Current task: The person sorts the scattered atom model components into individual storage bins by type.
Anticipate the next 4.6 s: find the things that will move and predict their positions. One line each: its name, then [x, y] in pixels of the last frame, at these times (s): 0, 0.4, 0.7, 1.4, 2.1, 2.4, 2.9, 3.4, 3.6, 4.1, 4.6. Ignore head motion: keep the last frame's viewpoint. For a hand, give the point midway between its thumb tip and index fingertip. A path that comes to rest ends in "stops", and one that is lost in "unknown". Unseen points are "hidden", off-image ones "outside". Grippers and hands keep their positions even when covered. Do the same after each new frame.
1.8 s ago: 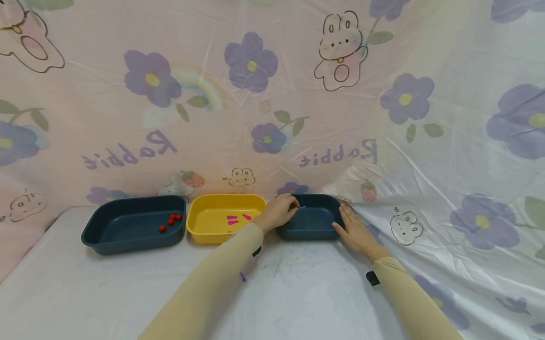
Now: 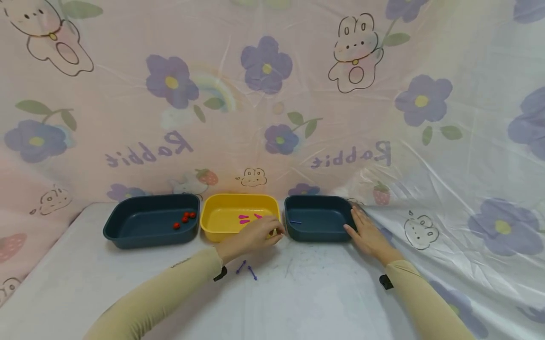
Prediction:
purple bond stick: [252, 273] [252, 273] [252, 273] [254, 272] [257, 273] [265, 265] [285, 243] [299, 223] [300, 216] [301, 208] [301, 204]
left hand: [285, 238] [267, 256] [259, 267] [254, 275] [257, 275] [265, 268] [285, 246] [298, 226] [301, 219] [300, 209] [302, 206]

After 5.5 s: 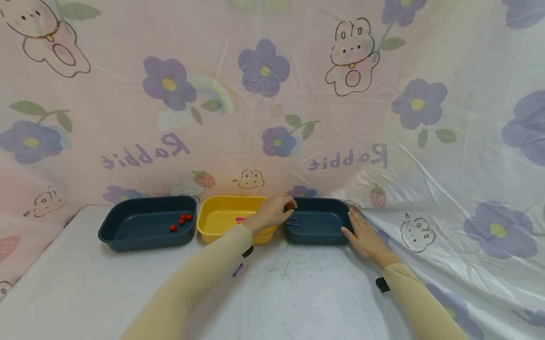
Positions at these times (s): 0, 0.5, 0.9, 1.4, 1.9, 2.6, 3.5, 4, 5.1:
purple bond stick: [238, 270] [238, 270] [238, 270] [238, 269] [238, 267] [239, 267] [253, 265] [272, 249] [302, 218]
left hand: [298, 212] [284, 235] [267, 254] [247, 271] [240, 275] [239, 277] [251, 270] [271, 254] [302, 221]

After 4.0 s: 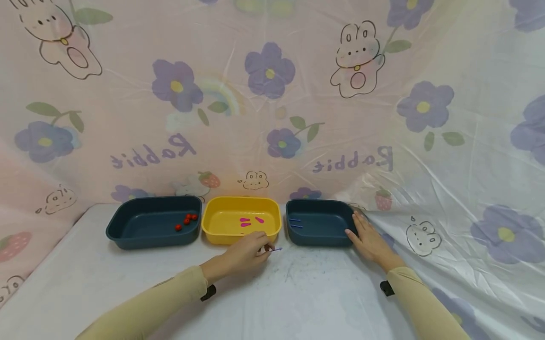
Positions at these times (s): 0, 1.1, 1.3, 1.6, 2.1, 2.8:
purple bond stick: [276, 249] [306, 219] [306, 216] [307, 213] [306, 212] [298, 219]
left hand: [274, 255] [306, 223] [307, 219] [308, 216] [308, 214] [300, 215]

